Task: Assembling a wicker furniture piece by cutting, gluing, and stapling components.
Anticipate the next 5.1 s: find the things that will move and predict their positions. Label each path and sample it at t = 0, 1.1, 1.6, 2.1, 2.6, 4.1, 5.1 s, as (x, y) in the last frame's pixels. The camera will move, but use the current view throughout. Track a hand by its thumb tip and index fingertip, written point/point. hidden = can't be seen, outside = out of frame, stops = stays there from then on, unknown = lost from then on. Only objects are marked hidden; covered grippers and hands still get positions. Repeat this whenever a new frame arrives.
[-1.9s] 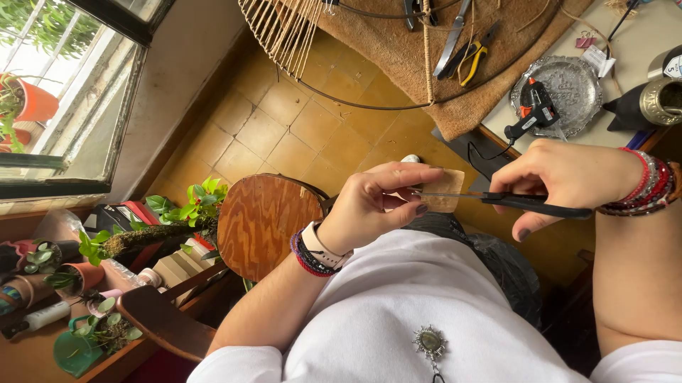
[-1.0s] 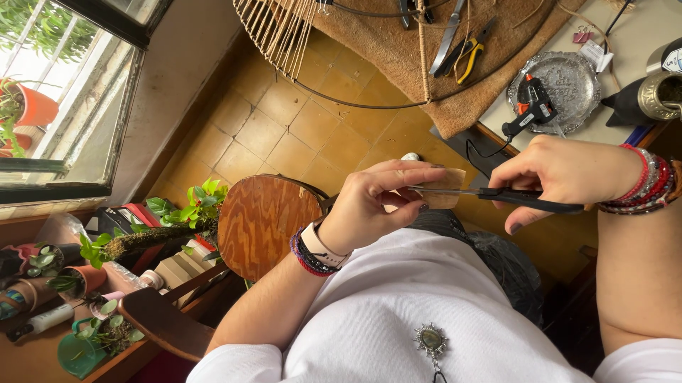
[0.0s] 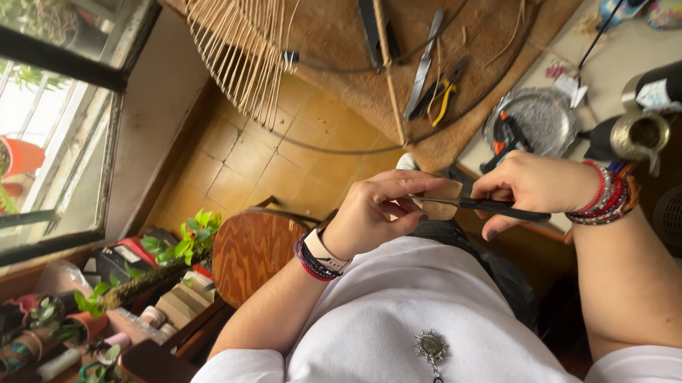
black-handled scissors: (477, 205) (568, 103) (536, 111) (524, 120) (524, 120) (476, 152) (483, 174)
small tan paper piece: (442, 191) (487, 71) (481, 65) stops
tan paper scrap: (438, 211) hidden (505, 75) (489, 86) (490, 88) (446, 125) (447, 126)
left hand: (423, 211)/(440, 183) (496, 47)/(503, 29) (496, 66)/(502, 4) (481, 77)/(490, 7) (483, 78)/(490, 7) (436, 115)/(443, 44) (440, 123)/(454, 96)
right hand: (485, 239)/(487, 216) (563, 126)/(565, 120) (536, 152)/(529, 128) (514, 160)/(517, 127) (517, 162)/(518, 136) (469, 191)/(477, 174) (462, 196)/(465, 196)

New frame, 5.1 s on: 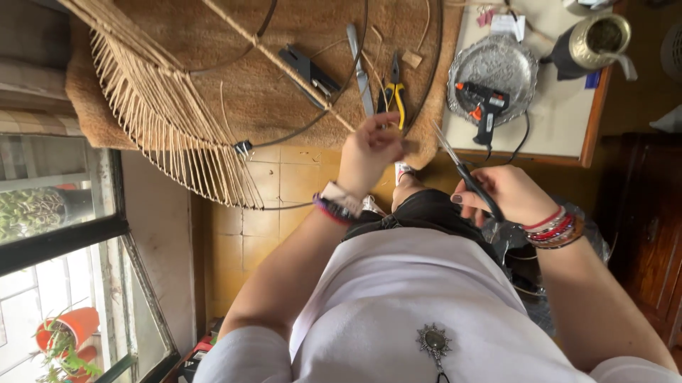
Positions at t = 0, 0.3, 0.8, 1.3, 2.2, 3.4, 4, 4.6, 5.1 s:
black-handled scissors: (465, 173) (473, 142) (492, 92) (492, 87) (454, 170) (445, 164) (462, 159) (474, 142) (429, 87)
small tan paper piece: (411, 60) (411, 60) (416, 40) (423, 11) (439, 124) (431, 139) (420, 97) (416, 79) (416, 79)
left hand: (401, 147)/(400, 117) (405, 86)/(409, 76) (416, 74)/(417, 73) (438, 11)/(417, 3) (434, 124)/(414, 104) (429, 139)/(410, 118) (405, 107)/(402, 98) (416, 104)/(421, 90) (407, 130)/(413, 114)
right hand: (456, 204)/(460, 201) (466, 170)/(467, 165) (487, 122)/(492, 121) (472, 114)/(470, 102) (416, 201)/(428, 180) (409, 195)/(419, 181) (443, 173)/(433, 181) (453, 161)/(456, 163) (424, 104)/(431, 84)

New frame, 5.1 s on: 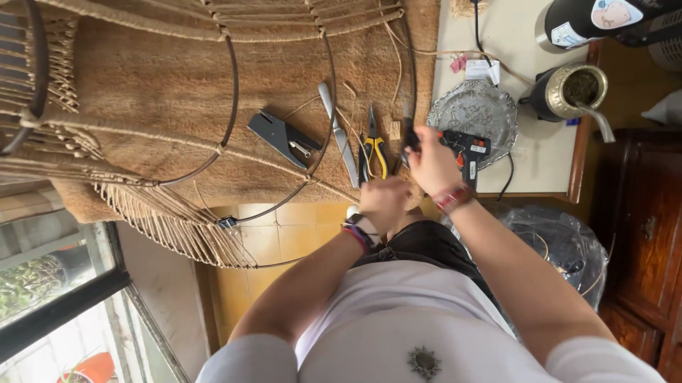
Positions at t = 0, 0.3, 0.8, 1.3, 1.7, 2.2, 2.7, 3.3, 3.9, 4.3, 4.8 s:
black-handled scissors: (410, 133) (369, 133) (353, 119) stops
long tan wicker cord: (543, 243) (543, 243) (543, 243) (543, 243) (544, 299) (573, 301) (568, 345) (514, 335) (576, 368) (587, 332) (575, 347)
left hand: (393, 179)/(397, 163) (361, 187)/(365, 155) (462, 254)/(478, 251) (525, 298)/(536, 297) (544, 304)/(555, 303) (554, 305)/(566, 303) (544, 334)/(553, 327) (545, 356)/(556, 346) (540, 346)/(558, 314) (444, 263)/(434, 266) (441, 268)/(449, 251)
right hand: (406, 153)/(412, 132) (366, 180)/(369, 158) (445, 261)/(464, 241) (495, 297)/(507, 297) (525, 287)/(530, 288) (545, 276)/(548, 271) (558, 338)/(557, 331) (566, 358)/(573, 367) (595, 378)/(594, 380) outside outside

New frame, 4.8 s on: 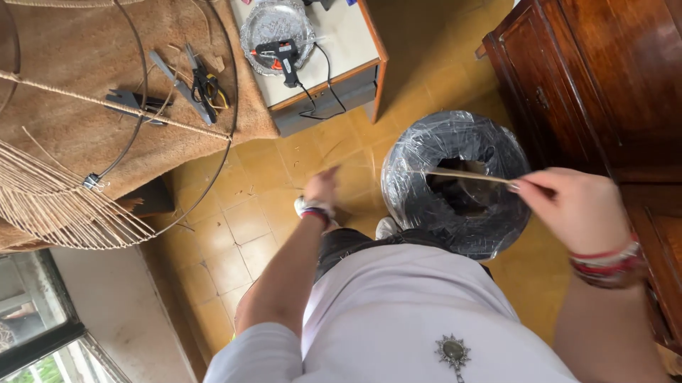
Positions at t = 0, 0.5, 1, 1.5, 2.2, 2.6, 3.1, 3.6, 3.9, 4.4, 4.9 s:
long tan wicker cord: (437, 172) (428, 169) (440, 184) (409, 154) (396, 148) (424, 163) (382, 178) (426, 152) (443, 180) (421, 164) (423, 192)
left hand: (329, 179)/(337, 165) (375, 169)/(391, 172) (441, 197)/(453, 169) (341, 182)/(322, 175) (328, 191)/(328, 193) (381, 167)/(386, 187) (441, 212)/(450, 173) (299, 182)/(297, 185) (441, 193)/(450, 176) (341, 167)/(331, 151) (285, 175)/(291, 172)
right hand: (520, 185)/(520, 184) (487, 189)/(489, 186) (462, 188)/(470, 190) (503, 189)/(507, 191) (499, 191)/(501, 191) (491, 185)/(497, 183) (454, 195)/(471, 203) (507, 178)/(508, 177) (454, 180)/(458, 182) (488, 182)/(492, 182) (517, 183)/(518, 182)

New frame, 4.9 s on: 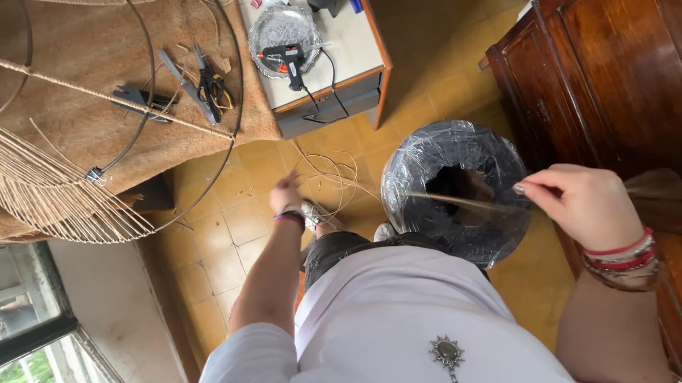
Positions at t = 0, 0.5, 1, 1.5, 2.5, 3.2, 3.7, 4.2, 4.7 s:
black-handled scissors: (206, 78) (206, 78) (206, 78) (206, 78) (206, 78) (213, 75) (274, 76) (498, 149) (528, 210)
long tan wicker cord: (426, 196) (393, 180) (412, 171) (432, 170) (248, 138) (178, 135) (237, 115) (396, 159) (464, 173)
left hand: (290, 175)/(295, 172) (389, 172)/(391, 181) (338, 165)/(332, 140) (391, 177)/(397, 183) (257, 141)/(257, 130) (173, 145)/(181, 149) (224, 116)/(236, 119) (354, 153)/(360, 170) (436, 173)/(451, 175)
right hand: (523, 187)/(523, 187) (415, 207)/(402, 171) (491, 181)/(489, 179) (523, 156)/(539, 106) (248, 136)/(255, 136) (223, 94)/(226, 76) (270, 112)/(275, 87) (448, 151)/(477, 148) (514, 261)/(498, 217)

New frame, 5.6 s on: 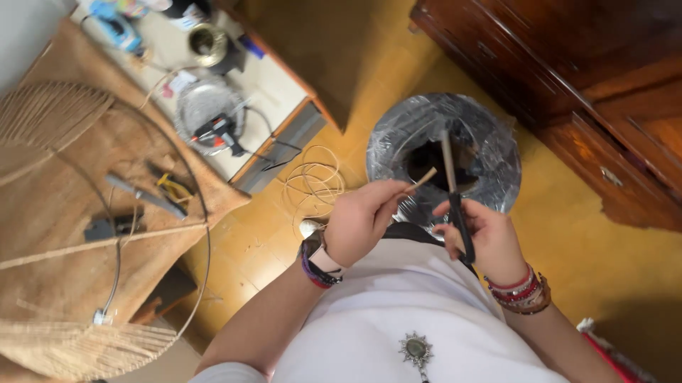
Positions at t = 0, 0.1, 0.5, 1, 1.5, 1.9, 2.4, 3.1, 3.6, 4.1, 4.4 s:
black-handled scissors: (454, 199) (435, 190) (240, 182) (168, 166) (121, 179) stops
yellow-handled pliers: (168, 183) (168, 183) (168, 183) (168, 183) (168, 183) (168, 183) (168, 183) (170, 188) (156, 180) (64, 215) (82, 232)
long tan wicker cord: (418, 183) (389, 170) (196, 213) (90, 272) (69, 278) (74, 272) (62, 262) (73, 265) (72, 260) (40, 261) (34, 310)
left hand: (403, 193)/(415, 186) (376, 187)/(388, 181) (198, 229)/(202, 214) (100, 289)/(93, 273) (68, 291)/(62, 279) (67, 287)/(58, 277) (66, 273)/(71, 262) (78, 277)/(87, 268) (81, 270)/(86, 262) (51, 273)/(60, 262) (44, 317)/(57, 303)
right hand: (437, 229)/(437, 212) (416, 223)/(416, 193) (273, 194)/(261, 173) (200, 185)/(187, 168) (73, 265)/(73, 268) (84, 258)/(83, 257) (124, 204)/(119, 205) (194, 195)/(187, 169) (166, 185)/(175, 176) (103, 214)/(101, 214) (138, 229)/(121, 231)

